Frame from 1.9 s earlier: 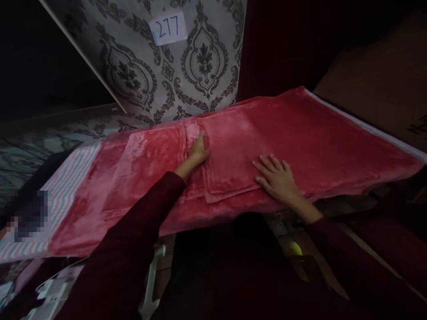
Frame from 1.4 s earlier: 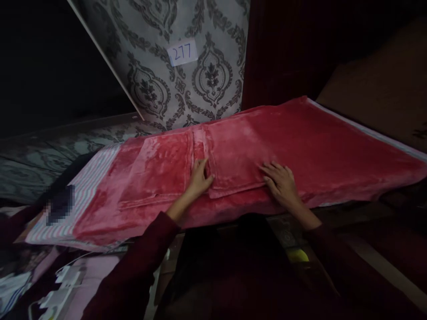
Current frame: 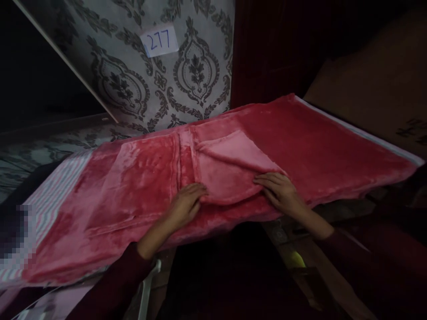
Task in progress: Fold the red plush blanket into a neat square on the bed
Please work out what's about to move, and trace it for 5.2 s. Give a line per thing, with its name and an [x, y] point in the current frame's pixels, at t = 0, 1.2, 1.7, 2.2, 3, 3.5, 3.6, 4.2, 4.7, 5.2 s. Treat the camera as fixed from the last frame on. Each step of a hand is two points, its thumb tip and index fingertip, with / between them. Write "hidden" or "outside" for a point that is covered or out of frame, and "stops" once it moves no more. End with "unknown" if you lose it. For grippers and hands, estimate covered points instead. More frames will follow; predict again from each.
left hand: [199, 198]/[209, 196] [197, 188]/[205, 181] [200, 197]/[207, 184] [215, 207]/[215, 187] [218, 208]/[222, 189] [196, 154]/[206, 161] [204, 160]/[207, 164] [216, 156]/[219, 144] [217, 142]/[223, 138] [207, 163]/[210, 166]
right hand: [263, 186]/[252, 180] [240, 180]/[231, 179] [234, 188]/[228, 183] [236, 197]/[228, 182] [241, 143]/[239, 138] [239, 157]/[231, 154] [253, 156]/[246, 155] [275, 172]/[266, 166] [268, 170]/[261, 164] [251, 171]/[245, 168]

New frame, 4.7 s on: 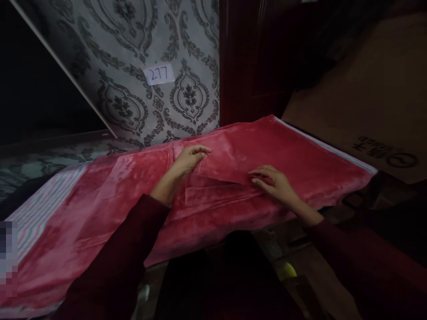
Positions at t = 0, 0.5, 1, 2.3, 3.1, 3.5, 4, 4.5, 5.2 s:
left hand: [206, 156]/[211, 153] [198, 175]/[201, 177] [194, 195]/[200, 194] [202, 154]/[194, 147] [204, 157]/[199, 151] [215, 201]/[209, 182] [210, 208]/[204, 190] [165, 228]/[162, 208] [172, 222]/[177, 211]
right hand: [251, 180]/[246, 175] [238, 182]/[233, 180] [242, 190]/[232, 185] [191, 214]/[181, 201] [194, 229]/[183, 212] [224, 197]/[220, 183] [225, 200]/[220, 186] [201, 213]/[196, 197] [201, 214]/[195, 198]

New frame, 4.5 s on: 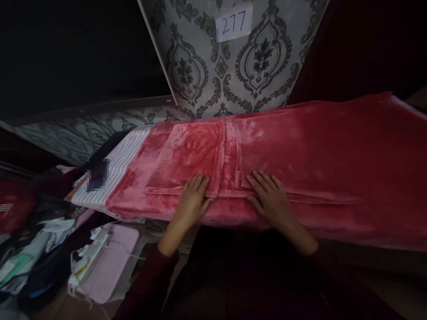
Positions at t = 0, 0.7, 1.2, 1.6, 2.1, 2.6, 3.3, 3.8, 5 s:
left hand: [211, 196]/[210, 178] [218, 193]/[223, 184] [207, 155]/[209, 144] [208, 180]/[208, 161] [212, 184]/[213, 165] [212, 181]/[213, 165] [235, 188]/[238, 179] [235, 182]/[246, 168] [253, 191]/[251, 171]
right hand: [249, 194]/[246, 177] [248, 195]/[245, 177] [242, 149]/[233, 139] [222, 131]/[221, 120] [219, 129]/[216, 122] [212, 132]/[214, 125] [242, 185]/[240, 166] [248, 179]/[238, 167] unknown

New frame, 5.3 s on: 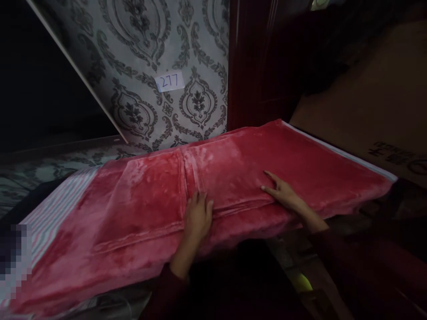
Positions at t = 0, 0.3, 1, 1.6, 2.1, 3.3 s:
left hand: [208, 201]/[207, 192] [204, 199]/[202, 181] [209, 197]/[203, 185] [220, 189]/[212, 173] [214, 194]/[206, 180] [215, 195]/[205, 181]
right hand: [259, 185]/[262, 171] [263, 185]/[265, 173] [265, 185]/[267, 176] [265, 185]/[267, 177] [255, 167]/[253, 159] [219, 152]/[219, 143]

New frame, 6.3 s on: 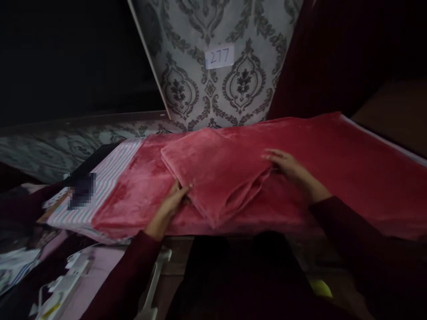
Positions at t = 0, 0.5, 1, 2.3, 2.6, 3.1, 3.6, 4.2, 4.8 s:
left hand: [190, 182]/[187, 173] [254, 189]/[251, 173] [244, 179]/[246, 173] [240, 170]/[246, 163] [253, 175]/[255, 176] [246, 186]/[246, 182] [240, 184]/[240, 183] [242, 186]/[241, 186] [246, 196]/[249, 193]

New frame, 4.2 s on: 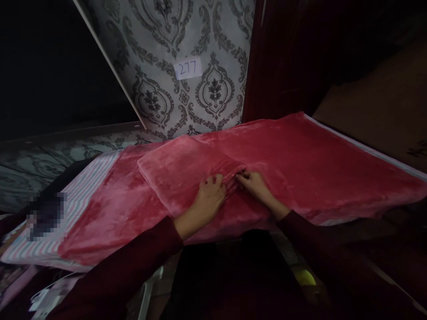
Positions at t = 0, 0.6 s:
left hand: [218, 191]/[219, 190] [222, 201]/[226, 197]

